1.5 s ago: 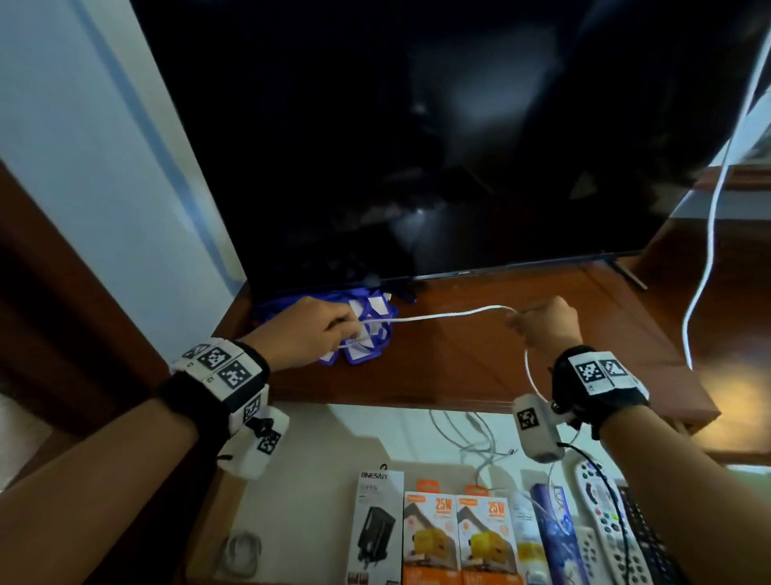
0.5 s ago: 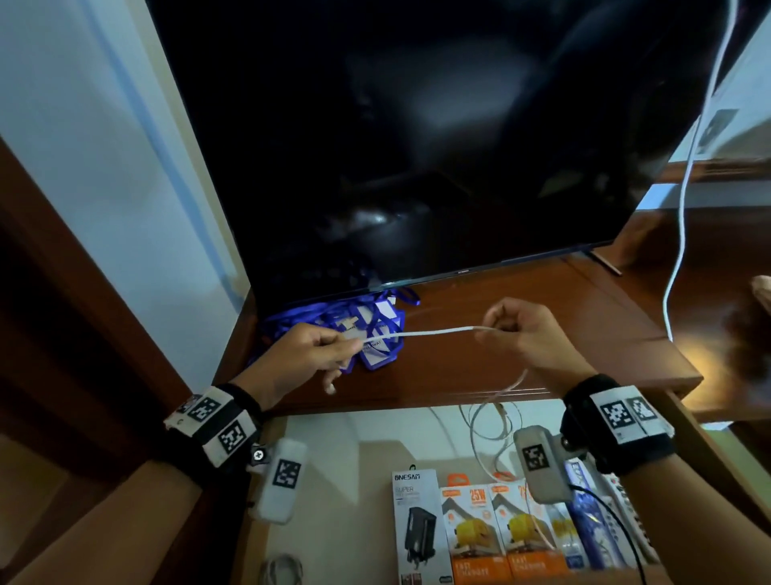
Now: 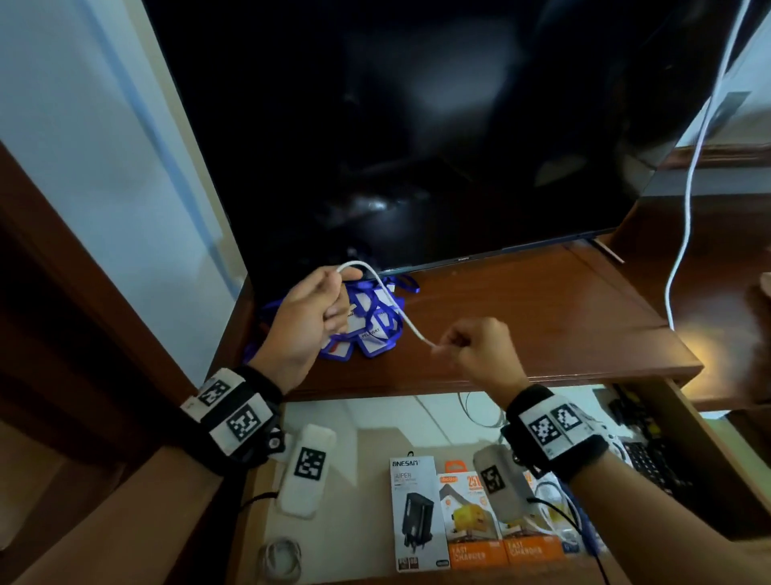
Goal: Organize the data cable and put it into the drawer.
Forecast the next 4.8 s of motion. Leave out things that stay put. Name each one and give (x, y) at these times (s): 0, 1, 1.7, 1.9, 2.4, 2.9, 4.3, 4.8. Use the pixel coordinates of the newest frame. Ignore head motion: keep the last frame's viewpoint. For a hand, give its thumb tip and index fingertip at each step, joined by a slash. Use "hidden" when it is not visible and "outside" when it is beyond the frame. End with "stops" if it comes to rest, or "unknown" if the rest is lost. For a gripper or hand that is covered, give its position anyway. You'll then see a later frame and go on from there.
white data cable: (395, 304) (383, 323) (347, 245) (345, 237) (368, 241) (392, 258) (364, 250) (409, 295)
left hand: (334, 276)/(363, 279) (365, 284)/(371, 316) (279, 238)/(282, 250) (279, 230)/(287, 240) (317, 215)/(339, 237) (385, 236)/(402, 251) (333, 222)/(358, 226) (409, 276)/(420, 296)
right hand: (433, 349)/(443, 352) (407, 316)/(422, 321) (428, 311)/(440, 311) (432, 291)/(434, 308) (406, 327)/(411, 343) (414, 317)/(432, 344) (396, 314)/(403, 331) (413, 290)/(416, 317)

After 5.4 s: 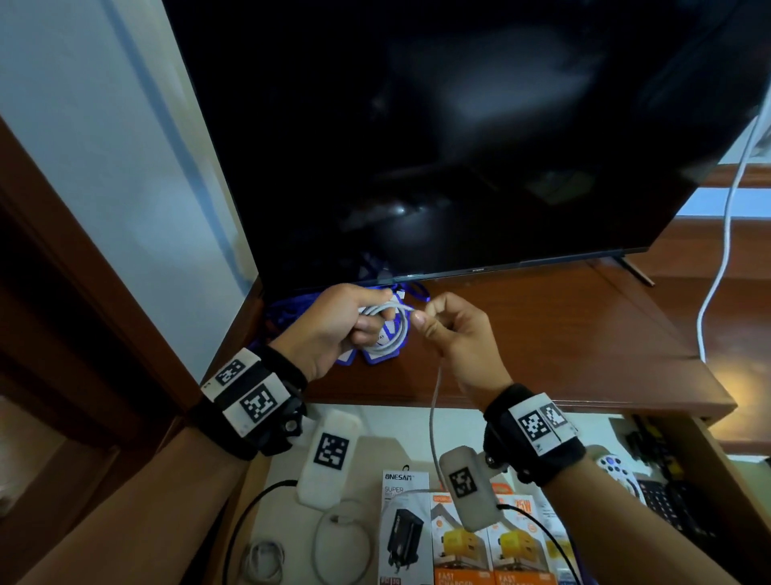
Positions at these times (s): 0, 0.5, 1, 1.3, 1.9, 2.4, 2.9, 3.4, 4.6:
white data cable: (388, 327) (345, 255) (357, 296) (375, 326) (319, 249) (351, 285) (365, 316) (312, 273) (314, 279)
left hand: (390, 289)/(390, 319) (324, 230)/(331, 244) (356, 276)/(371, 295) (377, 286)/(388, 313) (297, 223)/(290, 236) (346, 267)/(356, 292) (363, 280)/(374, 314) (290, 244)/(311, 259) (288, 247)/(312, 269)
right hand: (415, 315)/(430, 329) (380, 321)/(382, 326) (382, 300)/(370, 301) (390, 296)/(412, 295) (391, 311)/(397, 319) (361, 326)/(350, 331) (384, 296)/(398, 305) (398, 326)/(408, 329) (406, 326)/(411, 332)

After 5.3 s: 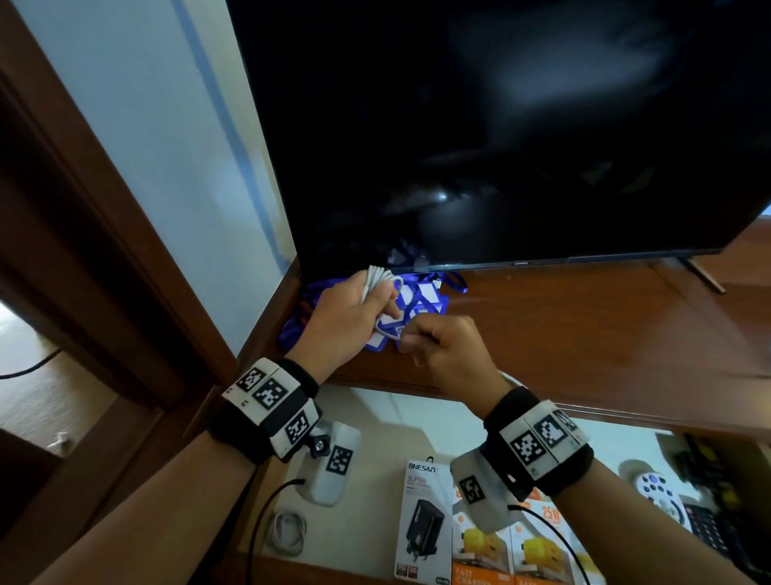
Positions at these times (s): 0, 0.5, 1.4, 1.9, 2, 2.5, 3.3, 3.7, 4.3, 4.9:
white data cable: (379, 292) (397, 317) (401, 301) (407, 314) (409, 323) (407, 322) (411, 319) (416, 320) (396, 327) (388, 325)
left hand: (387, 279)/(394, 301) (397, 289)/(406, 318) (385, 271)/(385, 300) (410, 302)/(411, 282) (406, 316)/(407, 290) (400, 317)/(405, 292) (406, 310)/(397, 289) (407, 312)/(402, 296) (393, 318)/(392, 302) (377, 307)/(375, 294)
right hand: (405, 337)/(406, 350) (421, 305)/(428, 312) (415, 295)/(402, 302) (424, 301)/(421, 315) (421, 309)/(421, 324) (440, 307)/(441, 309) (424, 328)/(419, 323) (426, 331)/(427, 323) (420, 349)/(421, 339) (432, 332)/(445, 337)

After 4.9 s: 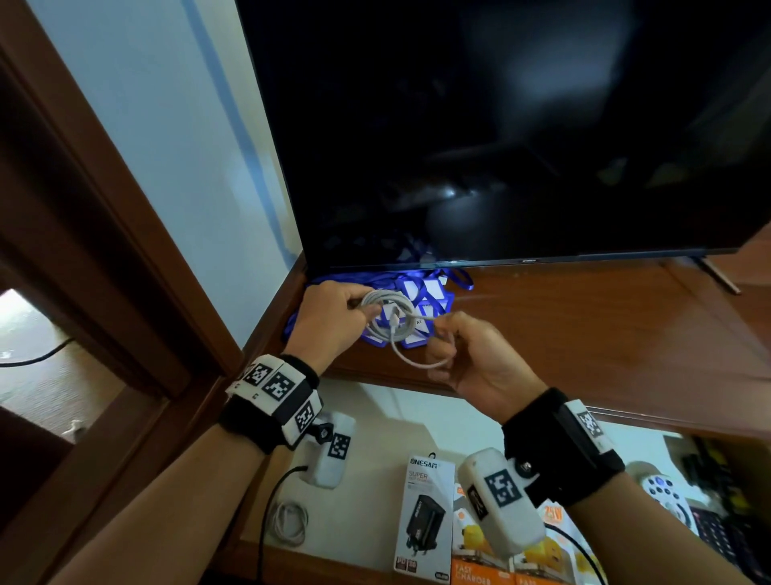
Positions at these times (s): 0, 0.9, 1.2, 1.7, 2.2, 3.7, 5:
white data cable: (390, 320) (391, 321) (397, 343) (395, 349) (401, 348) (417, 349) (407, 387)
left hand: (379, 302)/(378, 289) (390, 321)/(389, 332) (390, 346)/(393, 353) (382, 345)/(389, 346) (394, 348)/(411, 352) (376, 350)/(375, 344) (402, 380)/(403, 366)
right hand: (433, 327)/(447, 332) (402, 330)/(406, 341) (405, 351)/(404, 349) (398, 362)/(392, 357) (415, 347)/(406, 354) (431, 351)/(430, 357) (415, 373)/(416, 385)

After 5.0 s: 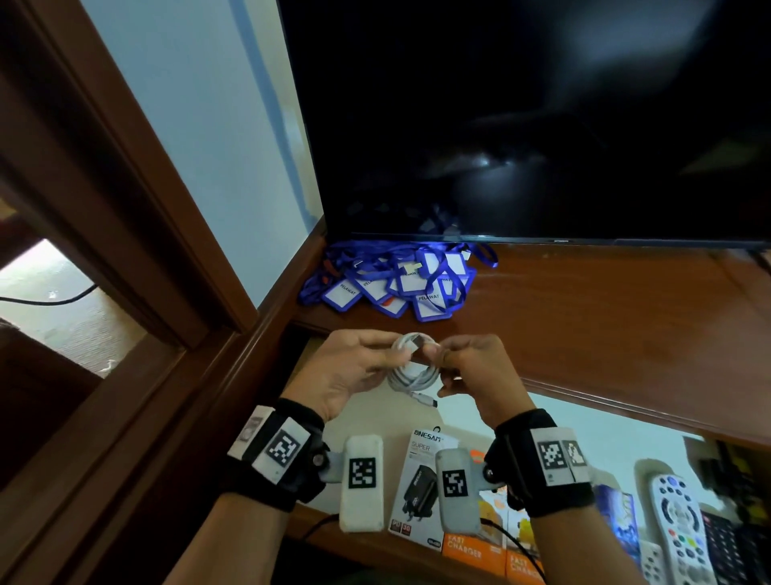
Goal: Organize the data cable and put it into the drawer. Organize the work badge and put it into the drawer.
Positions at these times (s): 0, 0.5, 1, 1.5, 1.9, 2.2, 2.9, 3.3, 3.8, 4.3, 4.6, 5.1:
white data cable: (413, 361) (367, 409) (325, 427) (316, 435) (315, 451) (313, 445) stops
blue PELAWAT badge with lanyard: hidden hidden hidden hidden hidden hidden (404, 259) (411, 224) (463, 210) (393, 95) (373, 78) (439, 92)
blue PELAWAT badge with lanyard: hidden hidden hidden hidden hidden hidden (385, 267) (385, 267) (385, 267) (414, 359) (455, 341) (481, 333)
left hand: (410, 354)/(412, 339) (367, 412)/(368, 394) (327, 412)/(328, 407) (314, 421)/(319, 422) (318, 436)/(323, 432) (309, 433)/(319, 429) (351, 303)/(354, 289) (417, 265)/(389, 217) (441, 225)/(447, 213) (379, 122)/(389, 125) (359, 112)/(372, 120) (416, 116)/(435, 136)
right hand: (425, 348)/(425, 359) (419, 380)/(422, 393) (404, 298)/(401, 305) (397, 276)/(390, 277) (381, 298)/(386, 262) (387, 295)/(386, 281) (400, 249)/(402, 261) (428, 154)/(432, 178) (521, 198)/(518, 204) (401, 348)/(410, 312) (441, 323)/(455, 297) (497, 211)/(488, 226)

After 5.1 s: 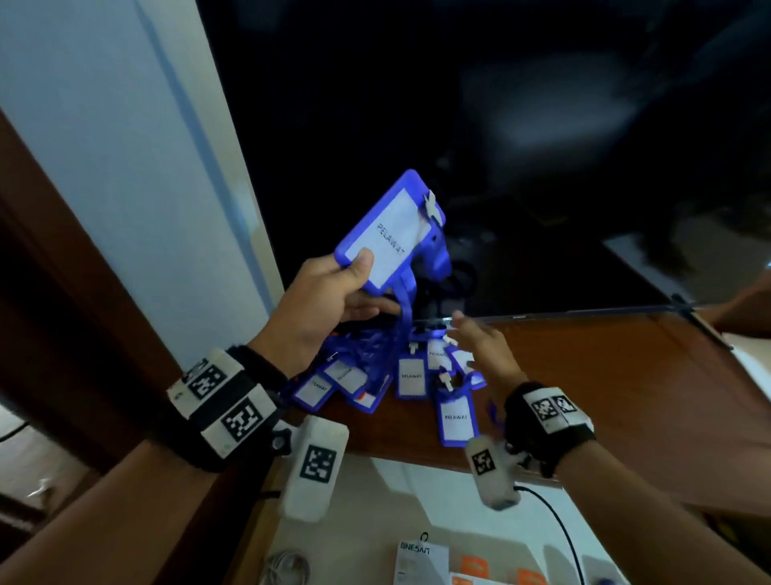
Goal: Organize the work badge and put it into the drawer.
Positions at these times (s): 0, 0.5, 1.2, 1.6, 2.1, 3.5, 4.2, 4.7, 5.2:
blue PELAWAT badge with lanyard: (388, 233) (452, 329) (428, 362) (412, 403) (416, 429) (409, 507) (423, 449) (401, 421) (406, 444)
left hand: (369, 254)/(388, 265) (431, 317)/(444, 322) (396, 334)/(414, 339) (384, 379)/(401, 384) (388, 404)/(404, 418) (391, 502)/(391, 481) (385, 442)/(376, 449) (366, 421)/(372, 426) (388, 442)/(379, 452)
right hand: (454, 312)/(448, 322) (496, 358)/(491, 335) (463, 372)/(448, 358) (441, 434)/(450, 426) (479, 453)/(468, 459) (420, 466)/(435, 502) (434, 452)/(438, 478) (420, 460)/(426, 498) (401, 466)/(398, 492)

